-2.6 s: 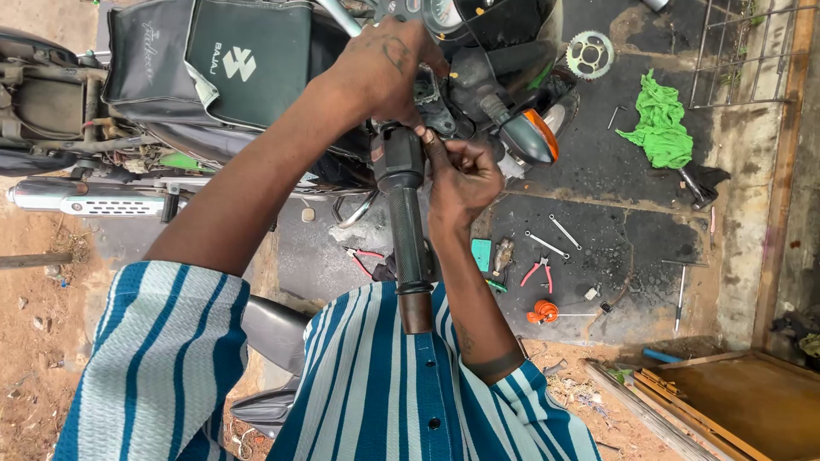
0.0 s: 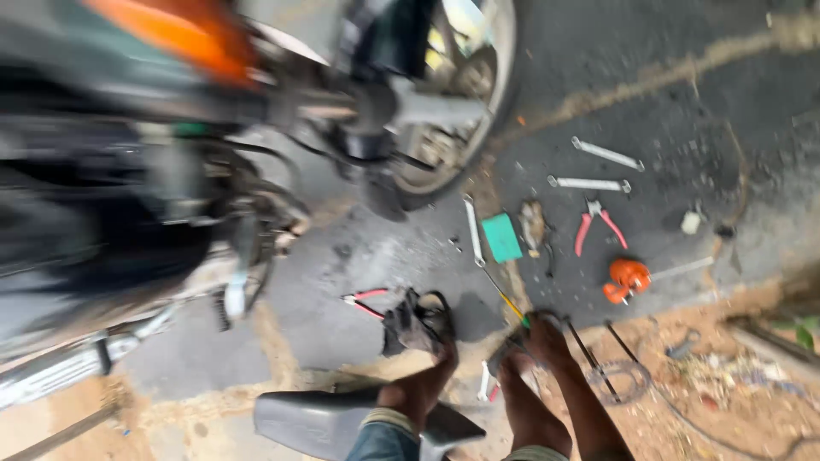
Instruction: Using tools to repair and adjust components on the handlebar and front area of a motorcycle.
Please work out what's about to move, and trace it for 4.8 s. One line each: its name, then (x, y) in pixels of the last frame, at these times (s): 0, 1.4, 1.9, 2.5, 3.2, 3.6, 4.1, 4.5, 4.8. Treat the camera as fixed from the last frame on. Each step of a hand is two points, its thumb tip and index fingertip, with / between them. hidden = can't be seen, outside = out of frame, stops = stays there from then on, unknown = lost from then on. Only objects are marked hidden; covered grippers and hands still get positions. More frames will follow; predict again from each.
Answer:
screwdriver with green handle and yellow shaft sleeve: (511, 305) outside outside outside outside outside outside outside outside
left hand: (192, 162)/outside outside outside (46, 104)/(4, 22) (71, 233)/(33, 201) (190, 174)/(180, 147) (79, 198)/(122, 169) outside/(46, 188) (27, 151)/(95, 138)
right hand: (518, 342)/(528, 318) outside outside outside outside/(29, 383) outside outside outside outside/(51, 396)

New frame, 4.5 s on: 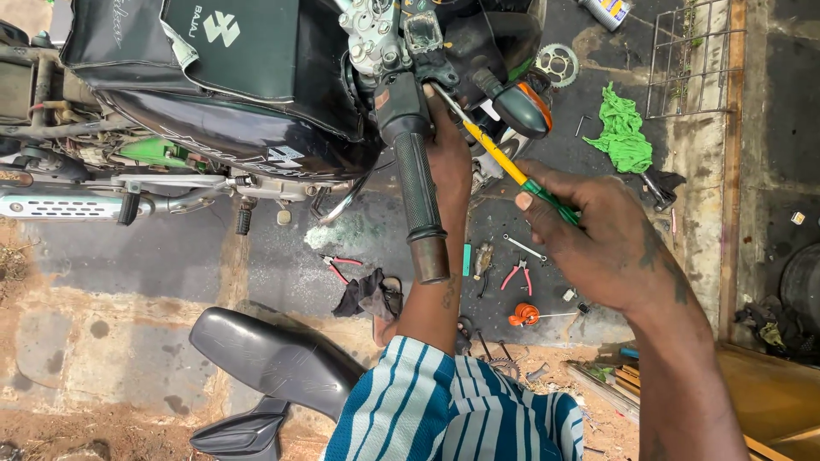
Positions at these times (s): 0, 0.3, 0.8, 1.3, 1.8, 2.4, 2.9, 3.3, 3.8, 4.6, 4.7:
screwdriver with green handle and yellow shaft sleeve: (497, 156) (496, 174) (493, 173) (487, 174) (478, 164) (478, 160) (501, 160) (484, 151) (473, 150) (544, 132) (541, 128)
left hand: (433, 88)/(439, 97) (437, 75)/(447, 83) (439, 73)/(432, 75) (442, 88)/(444, 97) (446, 77)/(448, 73) (470, 92)/(464, 83) (393, 121)/(397, 96) (459, 77)/(458, 40) (546, 260)/(555, 218) (615, 277)/(563, 215) (620, 270)/(558, 204)
right hand: (519, 208)/(515, 166) (515, 235)/(516, 190) (521, 219)/(505, 194) (503, 220)/(497, 189) (491, 213)/(486, 179) (493, 211)/(483, 184) (523, 194)/(504, 174) (506, 181)/(486, 165) (496, 189)/(476, 170) (610, 206)/(528, 147) (609, 202)/(524, 146)

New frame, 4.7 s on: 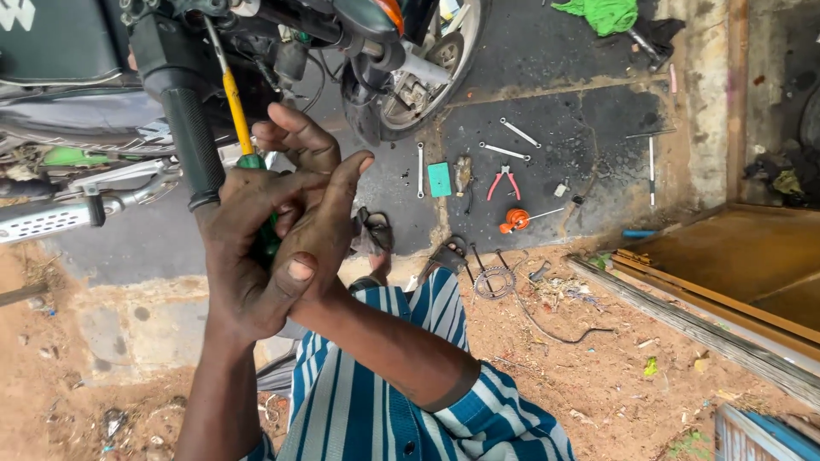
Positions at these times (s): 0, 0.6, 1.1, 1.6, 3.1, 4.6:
screwdriver with green handle and yellow shaft sleeve: (238, 115) (261, 111) (298, 116) (313, 138) (342, 62) (329, 77)
left hand: (317, 265)/(320, 182) (188, 120)/(174, 98) (251, 10)/outside (239, 18)/outside outside outside
right hand: (369, 168)/(281, 121) (277, 165)/(287, 129) (322, 181)/(325, 136) (344, 199)/(341, 161) (360, 108)/(354, 84) (346, 134)/(350, 100)

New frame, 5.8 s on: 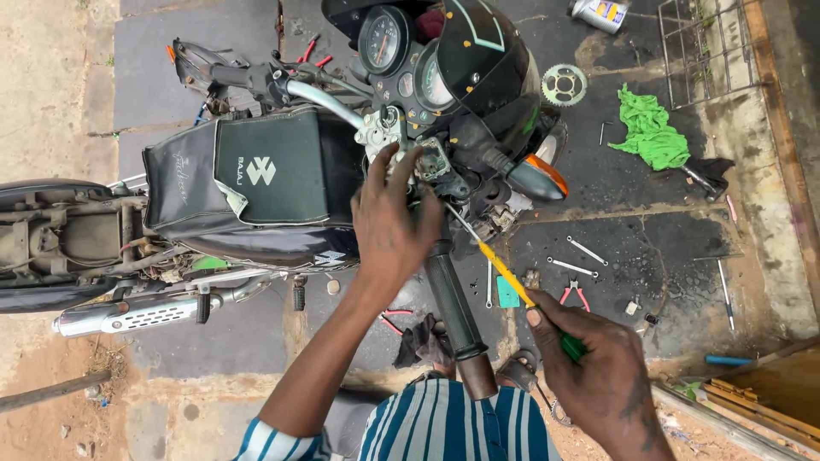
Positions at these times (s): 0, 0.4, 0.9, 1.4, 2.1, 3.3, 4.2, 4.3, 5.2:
screwdriver with green handle and yellow shaft sleeve: (509, 277) (494, 271) (493, 261) (489, 266) (474, 246) (480, 225) (461, 266) (480, 284) (507, 255)
left hand: (440, 214)/(430, 163) (551, 370)/(556, 347) (555, 368)/(554, 341) (552, 350)/(553, 323) (536, 334)/(543, 315) (518, 298)/(527, 281) (500, 333)/(503, 326) (502, 319)/(498, 297) (442, 356)/(442, 365)
right hand: (533, 320)/(534, 290) (626, 352)/(607, 276) (757, 409)/(749, 333) (676, 359)/(672, 288) (540, 352)/(554, 328) (550, 306)/(570, 270) (511, 335)/(499, 325) (501, 345)/(501, 311) unknown

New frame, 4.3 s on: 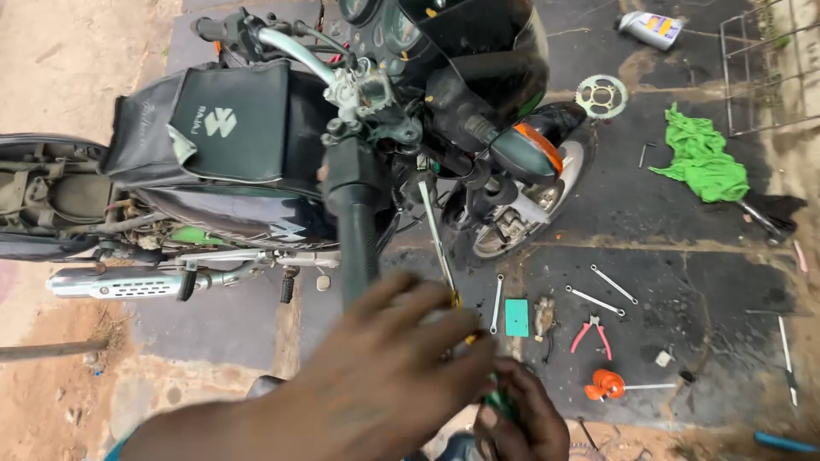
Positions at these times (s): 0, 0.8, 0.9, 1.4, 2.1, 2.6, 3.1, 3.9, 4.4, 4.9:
screwdriver with green handle and yellow shaft sleeve: (465, 327) (524, 290) (527, 288) (496, 275) (494, 333) (506, 347) (488, 377) (486, 380) (482, 332) (494, 288)
left hand: (472, 389)/(470, 355) (400, 414)/(397, 427) (402, 423)/(396, 442) outside outside outside outside outside outside (391, 200)/(396, 161)

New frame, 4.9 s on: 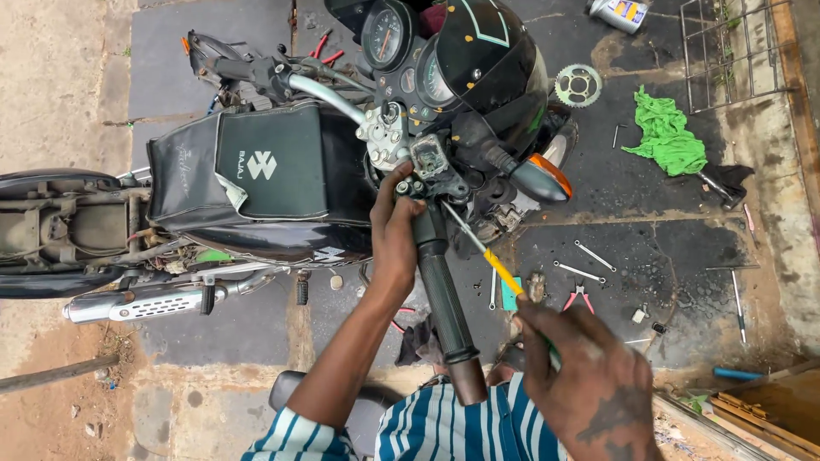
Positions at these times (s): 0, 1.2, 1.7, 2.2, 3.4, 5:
screwdriver with green handle and yellow shaft sleeve: (506, 275) (516, 301) (503, 277) (498, 271) (498, 266) (560, 391)
left hand: (413, 208)/(411, 170) (415, 178)/(423, 158) (417, 178)/(426, 160) (415, 178)/(423, 160) (407, 174)/(418, 160) (487, 249)/(469, 238)
right hand: (522, 328)/(523, 301) (533, 344)/(532, 319) (519, 320)/(519, 295) (511, 315)/(513, 291) (513, 307)/(513, 281) (578, 432)/(578, 407)

